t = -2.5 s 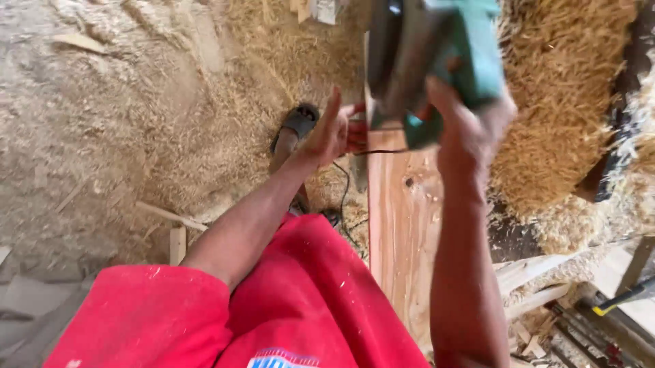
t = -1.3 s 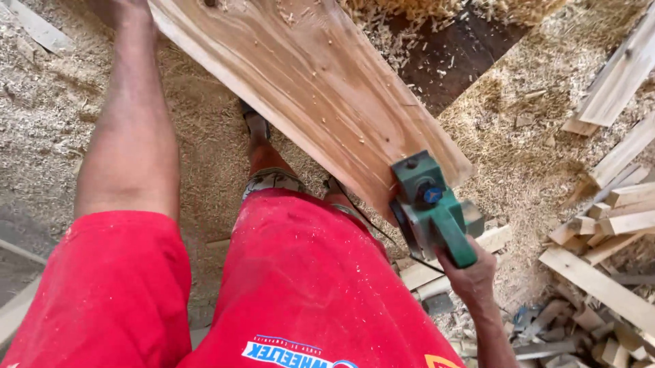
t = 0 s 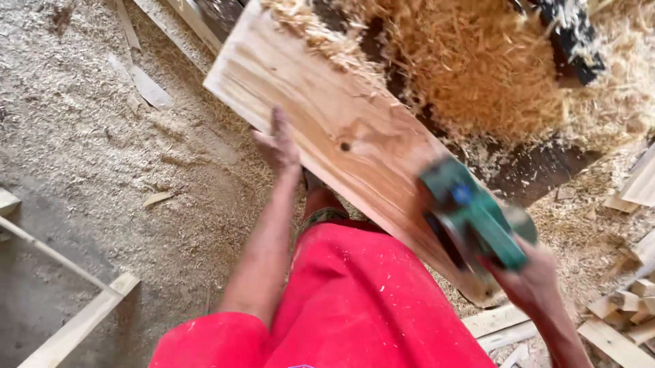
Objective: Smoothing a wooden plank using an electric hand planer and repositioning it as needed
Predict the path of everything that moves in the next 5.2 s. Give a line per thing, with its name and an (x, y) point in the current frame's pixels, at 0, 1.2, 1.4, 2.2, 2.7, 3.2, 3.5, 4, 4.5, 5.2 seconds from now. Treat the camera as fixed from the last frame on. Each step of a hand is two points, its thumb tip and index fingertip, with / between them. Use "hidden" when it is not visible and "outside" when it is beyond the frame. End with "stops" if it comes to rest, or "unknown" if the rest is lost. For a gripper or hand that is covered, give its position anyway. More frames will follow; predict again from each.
green electric hand planer: (471, 217) (343, 72) outside (528, 277) (467, 194) (361, 92) outside (451, 184) (538, 295) (454, 199)
wide wooden plank with a knot: (363, 158) (348, 168) (353, 166) (342, 149) (342, 157) (351, 166) (360, 166) (359, 156) (359, 156) (365, 150)
left hand: (278, 105)/(258, 120) (261, 105)/(224, 122) (265, 101)/(225, 116) (244, 79)/(188, 109) (243, 83)/(196, 112) (261, 88)/(219, 110) (260, 89)/(233, 103) (327, 102)/(279, 68) (420, 234)/(417, 217) (326, 172)/(303, 171)
right hand: (481, 254)/(491, 239) (345, 122)/(361, 105) (211, 8)/outside (541, 321)/(548, 304) (482, 237)/(493, 230) (371, 135)/(382, 119) (247, 14)/outside (464, 222)/(472, 203) (549, 341)/(556, 328) (469, 243)/(483, 237)

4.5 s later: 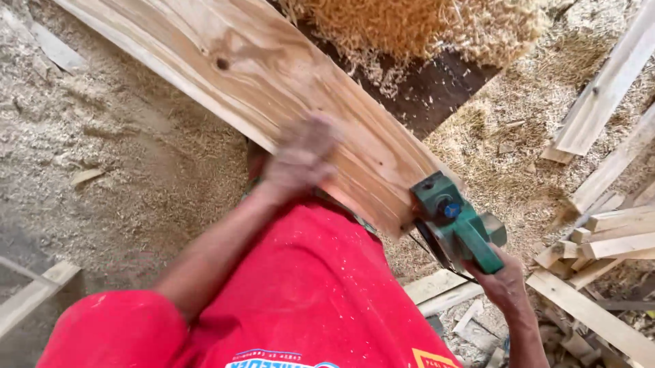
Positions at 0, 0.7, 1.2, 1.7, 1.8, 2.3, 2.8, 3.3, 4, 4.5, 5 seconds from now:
green electric hand planer: (455, 225) (355, 119) outside outside (236, 23) (423, 210) (270, 76) outside (349, 160) outside outside
wide wooden plank with a knot: (261, 82) (269, 77) (261, 77) (268, 77) (271, 85) (280, 82) (241, 45) (262, 64) (245, 49) (248, 71) (249, 65)
left hand: (332, 165)/(326, 147) (224, 100)/(202, 102) (222, 93)/(226, 82) (205, 90)/(212, 85) (212, 94)/(224, 93) (229, 104)/(239, 108) (213, 102)/(254, 115) (216, 102)/(225, 131) (123, 33)/(127, 30) (110, 36)/(152, 42) (151, 57)/(188, 63)
right hand: (463, 267)/(471, 255) (369, 163)/(383, 156) outside outside (262, 52)/(265, 38) (437, 248)/(442, 228) (295, 119)/(302, 108) outside (364, 199)/(370, 187) (116, 21)/(117, 11) (135, 4)/outside

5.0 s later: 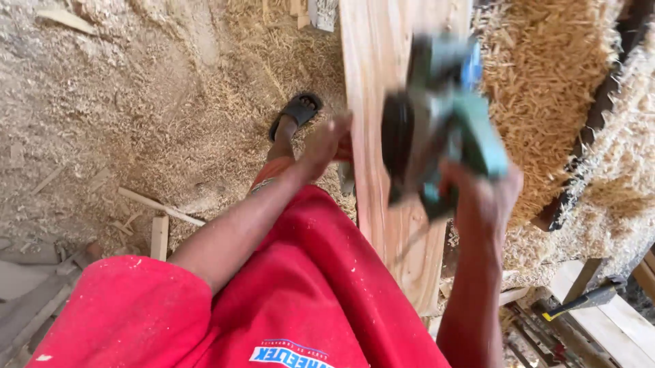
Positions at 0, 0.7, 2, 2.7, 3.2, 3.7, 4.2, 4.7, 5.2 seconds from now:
green electric hand planer: (442, 128) outside hidden hidden hidden outside (393, 343) (411, 335) (425, 294)
wide wooden plank with a knot: (394, 164) (450, 260) (424, 187) (531, 352) outside (431, 249) (387, 161) (374, 164) (383, 167)
left hand: (352, 115)/(355, 121) (480, 218)/(475, 198) (449, 156)/(434, 143) (483, 348)/(481, 343) outside (430, 224)/(429, 202) (369, 90)/(337, 88) (365, 85)/(330, 74) (367, 85)/(338, 91)
right hand: (445, 166)/(460, 162) outside unknown

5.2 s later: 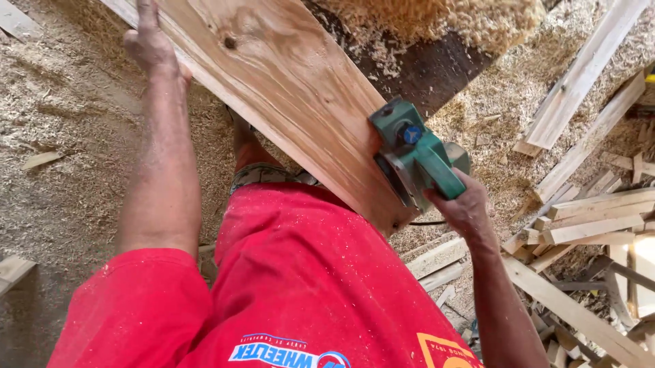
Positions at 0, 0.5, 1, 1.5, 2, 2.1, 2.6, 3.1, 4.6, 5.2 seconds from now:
green electric hand planer: (418, 158) (332, 54) outside outside (425, 212) (423, 214) (344, 117) outside (370, 176) outside
wide wooden plank with a knot: (271, 66) (261, 64) (260, 59) (262, 61) (277, 67) (279, 67) (263, 62) (234, 59) (266, 56) (246, 60)
left hand: outside/(148, 28) (152, 1)/(169, 51) (177, 5)/(196, 43) outside/(182, 28) (181, 27)/(190, 47) (177, 28)/(185, 48) (181, 33)/(183, 56) (177, 33)/(191, 47) (149, 42)/(150, 44) (166, 41)/(186, 43)
right hand: (425, 195)/(435, 180) (349, 97)/(367, 94) outside outside (436, 246)/(446, 242) (433, 249)/(441, 234) (357, 155)/(364, 141) outside (383, 213)/(393, 194) outside

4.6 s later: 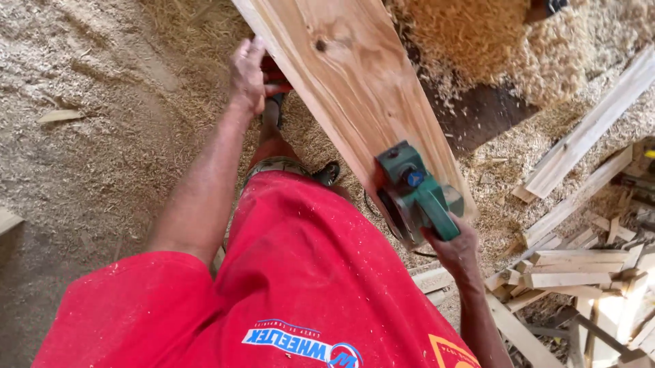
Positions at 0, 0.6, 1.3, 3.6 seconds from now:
green electric hand planer: (414, 196) outside (349, 29) hidden
wide wooden plank with a knot: (348, 72) (338, 72) (351, 65) (340, 46)
left hand: (255, 38)/(244, 38) (271, 41)/(280, 44) (267, 15)/(268, 33) (312, 80)/(310, 118)
right hand: (422, 232)/(433, 217) outside (365, 62)/(380, 48) unknown

